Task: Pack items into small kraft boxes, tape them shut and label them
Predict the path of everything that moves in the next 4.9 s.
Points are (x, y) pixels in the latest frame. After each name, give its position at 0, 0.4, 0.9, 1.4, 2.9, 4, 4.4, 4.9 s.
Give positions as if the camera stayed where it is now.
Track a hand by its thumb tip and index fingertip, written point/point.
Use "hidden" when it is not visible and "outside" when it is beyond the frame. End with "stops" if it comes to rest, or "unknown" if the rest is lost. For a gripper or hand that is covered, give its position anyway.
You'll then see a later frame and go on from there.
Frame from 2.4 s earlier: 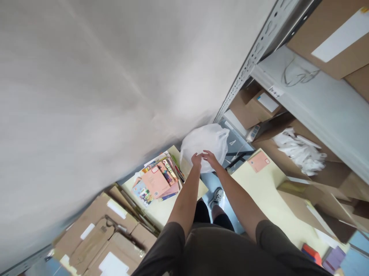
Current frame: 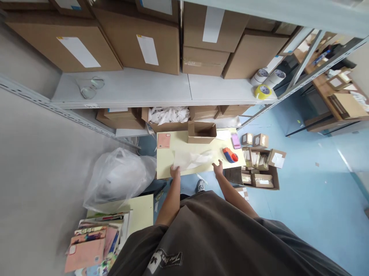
pink square booklet: (164, 140) (164, 140) (164, 140) (164, 140) hidden (180, 157) (182, 157) (185, 157)

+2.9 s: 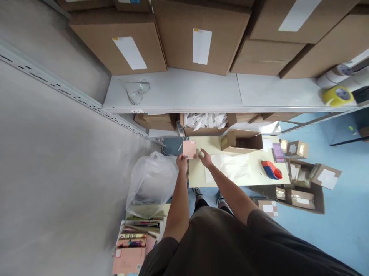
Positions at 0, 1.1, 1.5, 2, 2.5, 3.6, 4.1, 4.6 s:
white foam wrapping sheet: (228, 167) (228, 167) (226, 169) (223, 167) (222, 168) (226, 166) (199, 154) (195, 146)
pink square booklet: hidden (212, 164) (214, 164) (218, 164) (215, 165) (225, 164) (199, 154) (194, 146)
right hand: (198, 155)/(198, 148) (217, 181)/(213, 170) (214, 171)/(211, 168) unknown

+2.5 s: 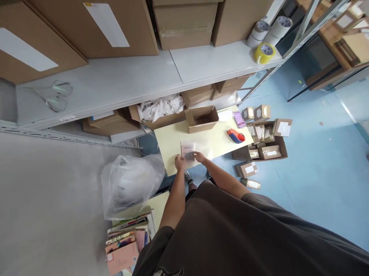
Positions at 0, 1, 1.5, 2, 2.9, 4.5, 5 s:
small kraft box: (202, 119) (202, 119) (202, 119) (202, 119) (203, 119) (204, 136) (205, 135)
white foam wrapping sheet: (195, 150) (197, 147) (168, 144) (161, 139) stops
pink square booklet: (188, 150) (196, 145) (168, 144) (161, 139) stops
left hand: (183, 158)/(183, 155) (194, 152)/(193, 150) (163, 150)/(165, 149) (158, 143)/(158, 141) (198, 125)/(194, 120) (200, 147)/(196, 138) (202, 146)/(200, 146)

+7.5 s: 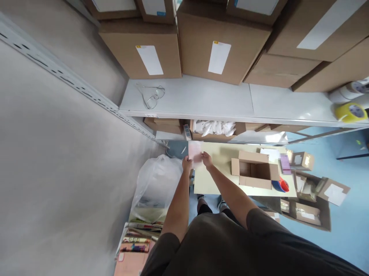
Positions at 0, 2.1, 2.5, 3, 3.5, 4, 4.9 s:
small kraft box: (254, 169) (256, 166) (252, 166) (245, 167) (247, 167) (244, 170) (243, 168)
white foam wrapping sheet: (195, 151) (293, 187) (293, 187) hidden hidden hidden hidden
pink square booklet: (195, 151) (293, 187) (293, 187) hidden hidden hidden hidden
left hand: (191, 160)/(190, 156) (243, 185)/(244, 169) (241, 180)/(240, 175) (236, 173)/(228, 159) (237, 172)/(238, 154) (241, 177)/(236, 164) unknown

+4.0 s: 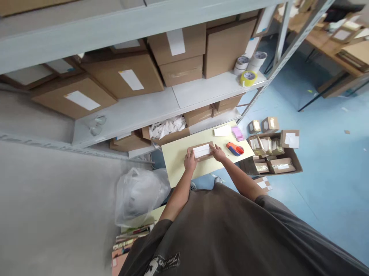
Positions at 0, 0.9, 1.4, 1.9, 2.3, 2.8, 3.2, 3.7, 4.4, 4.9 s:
orange and blue tape dispenser: (235, 149) (234, 146) (234, 145) (208, 149) (209, 150) (210, 151) (211, 151) (209, 150) (214, 147) (212, 148)

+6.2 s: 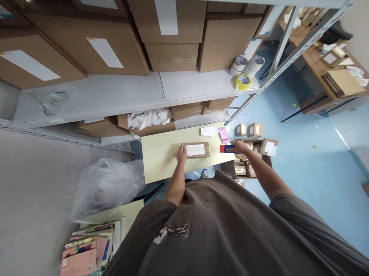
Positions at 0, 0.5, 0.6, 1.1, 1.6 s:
small kraft box: (195, 150) (181, 149) (179, 150) (183, 151) (196, 147)
orange and blue tape dispenser: (227, 149) (196, 147) (190, 147) (191, 147) (227, 149)
left hand: (184, 147)/(184, 148) (169, 145)/(169, 148) (164, 145)/(165, 145) (179, 144)/(177, 145) (190, 143)/(187, 144)
right hand: (227, 151)/(234, 149) (193, 150)/(203, 149) (187, 150)/(197, 148) (187, 149)/(196, 148) (226, 151)/(234, 151)

